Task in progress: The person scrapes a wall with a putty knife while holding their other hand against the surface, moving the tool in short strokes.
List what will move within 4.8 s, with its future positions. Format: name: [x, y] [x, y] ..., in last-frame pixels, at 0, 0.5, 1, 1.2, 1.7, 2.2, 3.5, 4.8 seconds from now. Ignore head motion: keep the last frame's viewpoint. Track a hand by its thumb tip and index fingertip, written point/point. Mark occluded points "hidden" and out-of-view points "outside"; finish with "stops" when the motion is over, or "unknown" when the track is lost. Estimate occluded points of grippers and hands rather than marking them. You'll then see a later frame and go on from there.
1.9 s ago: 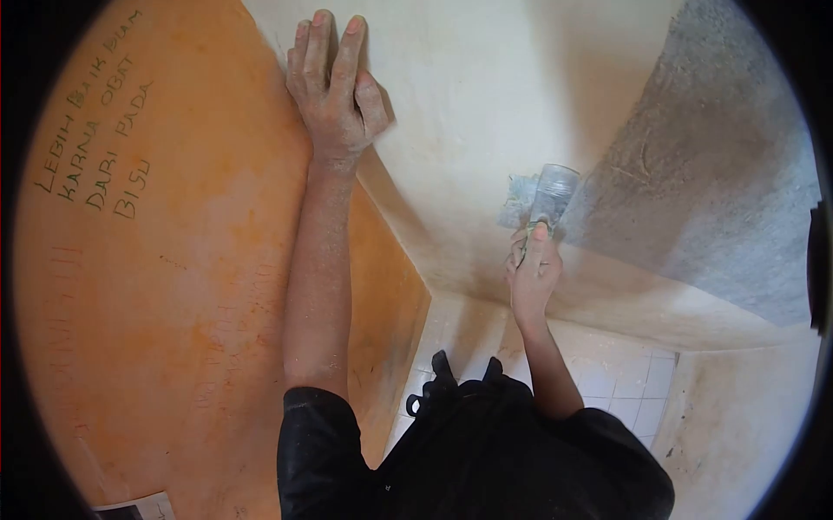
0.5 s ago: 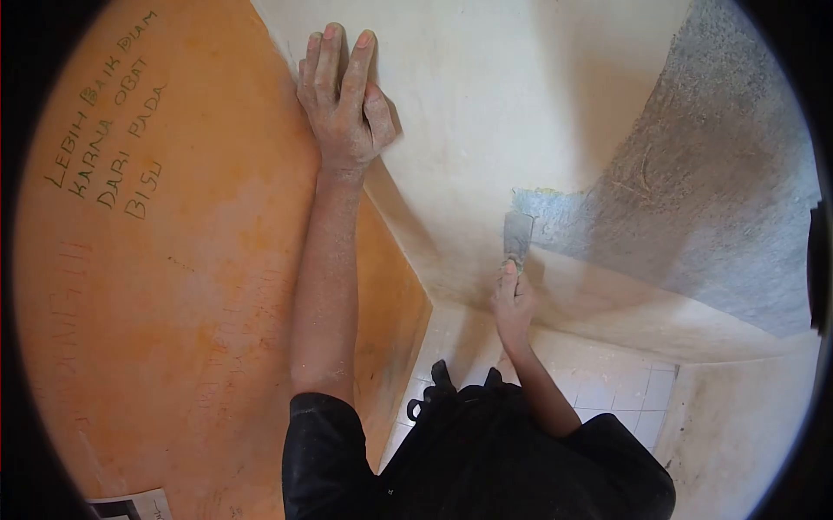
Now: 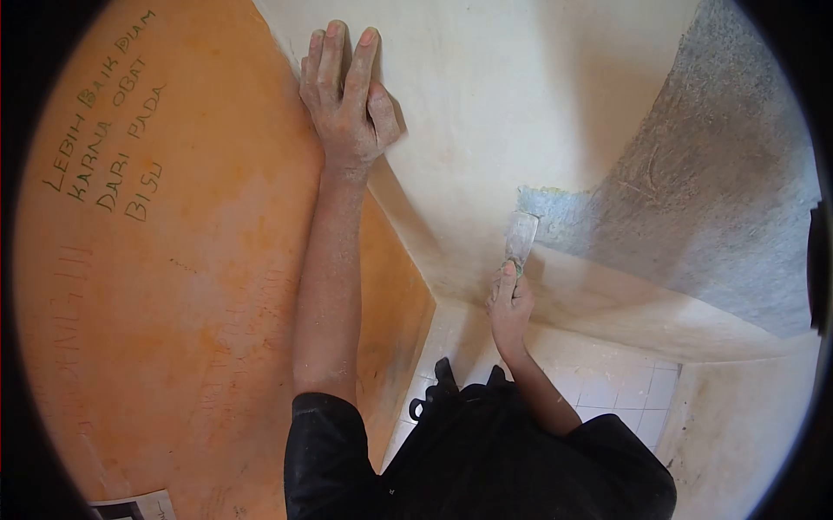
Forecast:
putty knife with green handle: [517, 252] [522, 241] [518, 256] [518, 255] [519, 251] [524, 235] [532, 251] [527, 252]
right hand: [510, 269]/[499, 285] [508, 260]/[499, 278] [507, 268]/[498, 279] [506, 272]/[494, 285] [509, 266]/[497, 282] [511, 254]/[498, 271] [522, 264]/[512, 285] [533, 264]/[526, 260]

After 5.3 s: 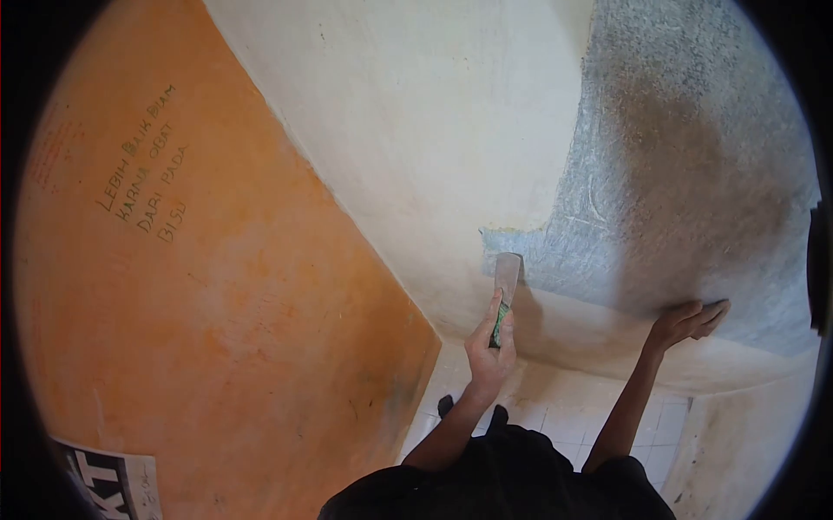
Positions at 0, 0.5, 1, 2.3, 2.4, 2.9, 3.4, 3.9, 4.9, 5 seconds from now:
putty knife with green handle: [502, 296] [514, 293] [512, 298] [506, 302] [499, 289] [508, 298] [526, 284] [510, 292] stops
left hand: [508, 320]/[497, 295] [526, 310]/[509, 290] [520, 311]/[503, 291] [510, 313]/[497, 290] [506, 310]/[493, 288] [512, 310]/[501, 288] [527, 308]/[513, 286] [519, 313]/[508, 292] [514, 317]/[506, 296] [514, 318]/[504, 297]
right hand: [700, 303]/[725, 297] [700, 309]/[727, 301] [699, 310]/[726, 300] [702, 313]/[727, 300] [700, 313]/[725, 299] [722, 321]/[741, 305] [742, 317]/[757, 299] [742, 310]/[757, 298] [749, 316]/[765, 302] [750, 316]/[765, 304]

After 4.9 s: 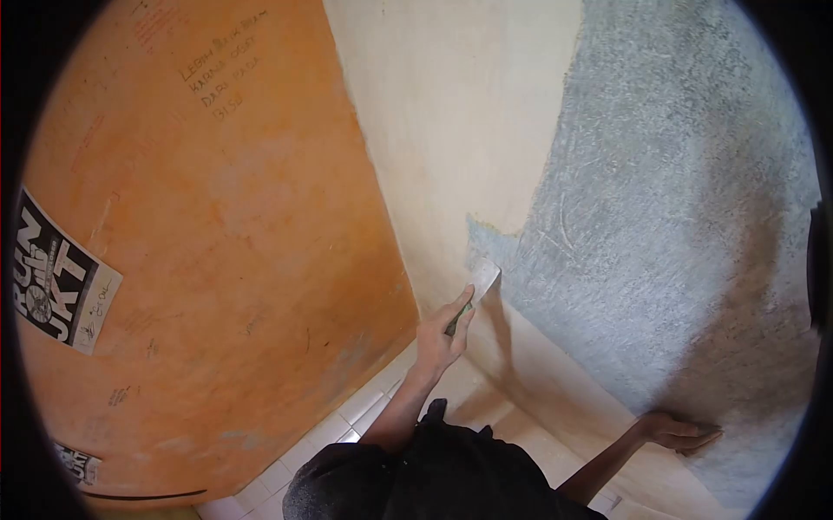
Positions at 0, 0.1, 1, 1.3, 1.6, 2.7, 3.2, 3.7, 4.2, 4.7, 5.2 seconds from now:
putty knife with green handle: [472, 296] [473, 293] [484, 292] [477, 273] [482, 301] [482, 251] [468, 288] [491, 245] [479, 291] [464, 276] [472, 279]
left hand: [470, 312]/[471, 289] [469, 312]/[469, 289] [483, 314]/[479, 292] [484, 303]/[479, 280] [483, 318]/[477, 297] [477, 275]/[475, 244] [465, 307]/[464, 280] [488, 264]/[484, 230] [480, 307]/[476, 279] [461, 306]/[462, 297] [457, 278]/[469, 309]
right hand: [697, 430]/[720, 427] [697, 432]/[720, 429] [694, 434]/[716, 426] [693, 436]/[716, 428] [693, 437]/[716, 429] [696, 430]/[717, 427] [696, 429]/[718, 429] [698, 423]/[718, 428] [697, 425]/[718, 429] [603, 348]/[649, 374] [588, 342]/[633, 369]

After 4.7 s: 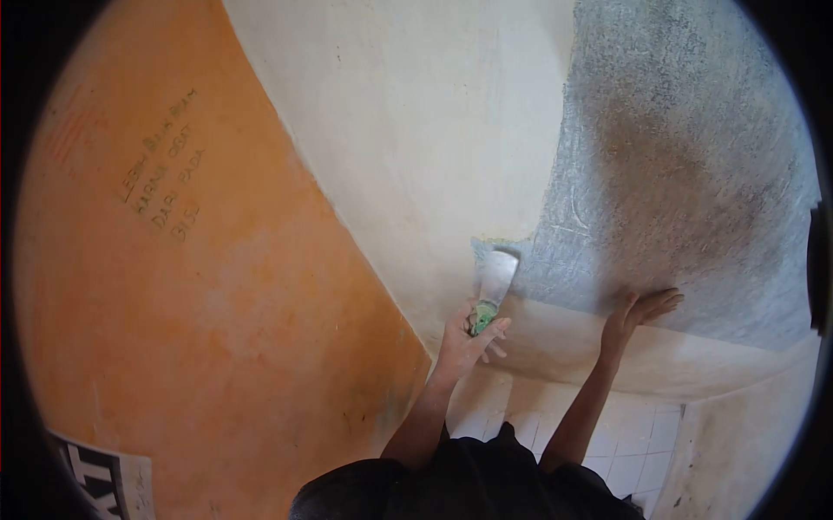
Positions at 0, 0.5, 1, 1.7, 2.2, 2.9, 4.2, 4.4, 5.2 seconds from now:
putty knife with green handle: [491, 295] [500, 294] [507, 303] [506, 257] [516, 270] [502, 297] [485, 298] [492, 296] [512, 291]
left hand: [503, 322]/[497, 314] [486, 300]/[510, 321] [487, 302]/[519, 325] [480, 265]/[504, 290] [491, 280]/[514, 307] [484, 300]/[504, 325] [465, 296]/[482, 329] [471, 291]/[486, 325] [489, 297]/[506, 326]
right hand: [634, 292]/[675, 291] [616, 294]/[658, 295] unknown

